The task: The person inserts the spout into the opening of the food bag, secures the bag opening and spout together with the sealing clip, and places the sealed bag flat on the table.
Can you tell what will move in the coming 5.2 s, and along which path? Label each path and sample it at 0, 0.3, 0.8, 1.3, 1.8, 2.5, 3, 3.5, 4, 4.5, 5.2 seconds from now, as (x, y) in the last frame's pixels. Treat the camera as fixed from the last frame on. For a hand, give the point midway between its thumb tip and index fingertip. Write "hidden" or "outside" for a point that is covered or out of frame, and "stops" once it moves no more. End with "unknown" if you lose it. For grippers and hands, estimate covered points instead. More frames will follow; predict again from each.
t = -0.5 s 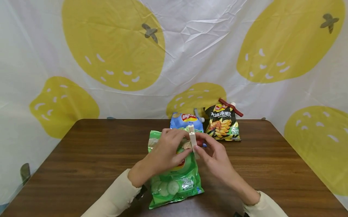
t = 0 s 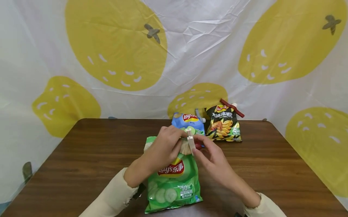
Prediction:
green Lay's chip bag: (173, 172) (175, 169) (174, 163) (174, 167) (171, 167) (170, 167) (169, 168) (174, 170) (174, 170) (177, 173) (175, 175)
white sealing clip with red spout cap: (192, 143) (194, 139) (194, 143) (192, 144) (193, 148) (193, 147) (193, 150) (195, 143) (195, 144) (195, 147) (196, 151)
left hand: (187, 137) (188, 136) (190, 138) (195, 136) (195, 135) (193, 136) (194, 138) (190, 137) (189, 141) (195, 142) (195, 141)

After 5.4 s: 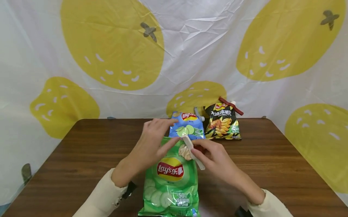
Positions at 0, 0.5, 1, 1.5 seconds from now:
green Lay's chip bag: (171, 176) (169, 178) (158, 168) (140, 134)
white sealing clip with red spout cap: (193, 152) (190, 153) (177, 142) (156, 115)
left hand: (181, 130) (162, 168) (152, 158) (133, 129)
right hand: (191, 146) (189, 146) (187, 184) (158, 149)

